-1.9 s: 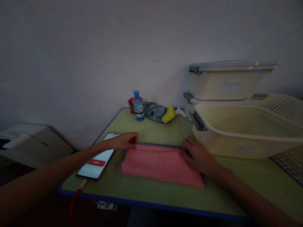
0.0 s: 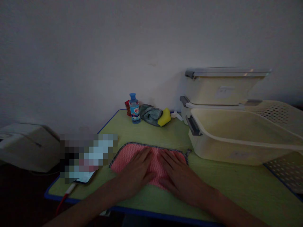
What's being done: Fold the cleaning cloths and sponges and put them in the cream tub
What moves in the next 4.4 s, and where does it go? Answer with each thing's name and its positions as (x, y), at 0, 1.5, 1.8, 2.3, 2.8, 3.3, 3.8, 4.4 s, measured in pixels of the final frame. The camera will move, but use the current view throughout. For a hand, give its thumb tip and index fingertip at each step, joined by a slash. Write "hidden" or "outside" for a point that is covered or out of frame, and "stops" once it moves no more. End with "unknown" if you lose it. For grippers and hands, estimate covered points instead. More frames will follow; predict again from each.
pink cloth with gray trim: (152, 164) (150, 163) (149, 163) (150, 163) (152, 165) (152, 180) (152, 180) (150, 174)
left hand: (152, 172)/(156, 155) (146, 160)/(149, 147) (145, 162)/(146, 147) (142, 164)/(140, 147) (141, 166)/(139, 147) (124, 214)/(135, 177) (105, 188)/(118, 183) (114, 153)/(119, 140)
right hand: (160, 179)/(155, 156) (151, 163)/(150, 149) (147, 163)/(149, 149) (158, 169)/(163, 151) (166, 177)/(169, 155) (189, 222)/(173, 195) (199, 196)/(188, 192) (190, 157)/(182, 148)

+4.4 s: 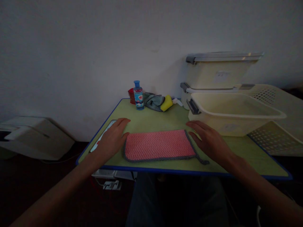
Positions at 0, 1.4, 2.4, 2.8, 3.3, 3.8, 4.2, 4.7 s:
pink cloth with gray trim: (159, 145) (165, 138) (163, 132) (158, 126) (162, 133) stops
left hand: (128, 131)/(130, 121) (151, 135)/(156, 123) (144, 117)/(141, 117) (148, 107)/(147, 107) (159, 139)/(159, 141) (164, 144)/(165, 147) (162, 147)/(164, 146) (162, 150)/(165, 150)
right hand: (191, 130)/(185, 124) (178, 153)/(173, 138) (181, 172)/(174, 153) (170, 165)/(163, 148) (169, 165)/(163, 148) (169, 165)/(164, 149) (182, 146)/(176, 140) (180, 147)/(175, 141)

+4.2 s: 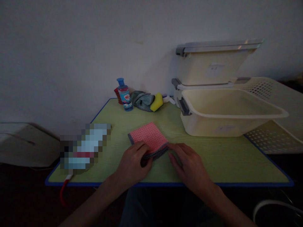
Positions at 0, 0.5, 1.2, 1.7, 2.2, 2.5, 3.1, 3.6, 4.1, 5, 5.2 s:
left hand: (150, 155)/(151, 154) (149, 158)/(152, 158) (148, 157)/(152, 158) (144, 158)/(146, 156) (144, 155)/(145, 157) (143, 155)/(144, 157) (145, 158)/(147, 159) (152, 147)/(154, 148) (161, 141)/(159, 128) (148, 139)/(145, 126) (149, 140)/(144, 128)
right hand: (171, 153)/(164, 147) (170, 154)/(164, 146) (170, 153)/(166, 146) (167, 154)/(162, 150) (170, 153)/(160, 150) (171, 152)/(162, 152) (170, 153)/(163, 154) (176, 156)/(165, 155) (178, 158)/(165, 156) (158, 135)/(149, 126) (152, 137)/(147, 128)

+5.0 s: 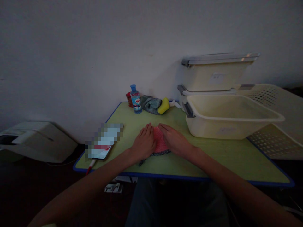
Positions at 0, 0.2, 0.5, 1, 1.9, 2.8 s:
left hand: (156, 138)/(153, 127) (157, 140)/(152, 129) (157, 142)/(152, 129) (139, 145)/(142, 138) (144, 155)/(147, 142) (145, 154)/(149, 143)
right hand: (165, 135)/(157, 127) (159, 137)/(155, 129) (157, 137)/(155, 129) (160, 137)/(155, 130) (160, 137)/(154, 129) (159, 149)/(158, 150)

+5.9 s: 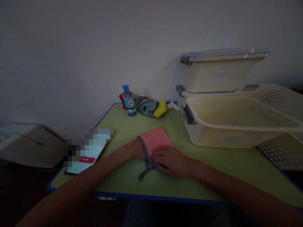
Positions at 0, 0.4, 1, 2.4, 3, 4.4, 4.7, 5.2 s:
pink cloth with gray trim: (156, 145) (155, 146) (160, 145) (153, 138) (159, 138) (157, 136) stops
left hand: (153, 150)/(159, 150) (147, 149)/(151, 152) (156, 135)/(156, 140) (161, 134)/(161, 124) (158, 134)/(161, 130) (145, 148)/(148, 149) (153, 153)/(154, 149) (155, 143)/(155, 146)
right hand: (155, 164)/(155, 166) (155, 163)/(155, 166) (154, 164)/(153, 162) (162, 144)/(162, 148) (165, 142)/(166, 144) (159, 150)/(160, 150) (159, 151)/(159, 151) (164, 155)/(159, 155)

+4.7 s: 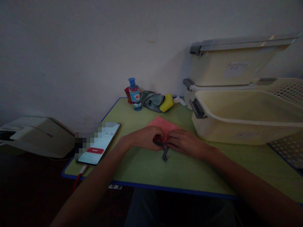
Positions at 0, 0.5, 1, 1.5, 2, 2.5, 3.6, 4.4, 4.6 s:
left hand: (160, 147)/(161, 143) (162, 137)/(162, 140) (163, 133)/(160, 134) (163, 132)/(162, 132) (163, 131)/(163, 131) (163, 131)/(164, 131) (163, 130)/(164, 128) (163, 144)/(165, 142) (161, 141)/(166, 142)
right hand: (166, 144)/(166, 145) (171, 149)/(167, 149) (168, 150)/(168, 150) (166, 143)/(165, 144) (166, 143)/(166, 145) (169, 150)/(166, 148) (163, 143)/(157, 139) (167, 146)/(158, 146) (168, 147)/(158, 147)

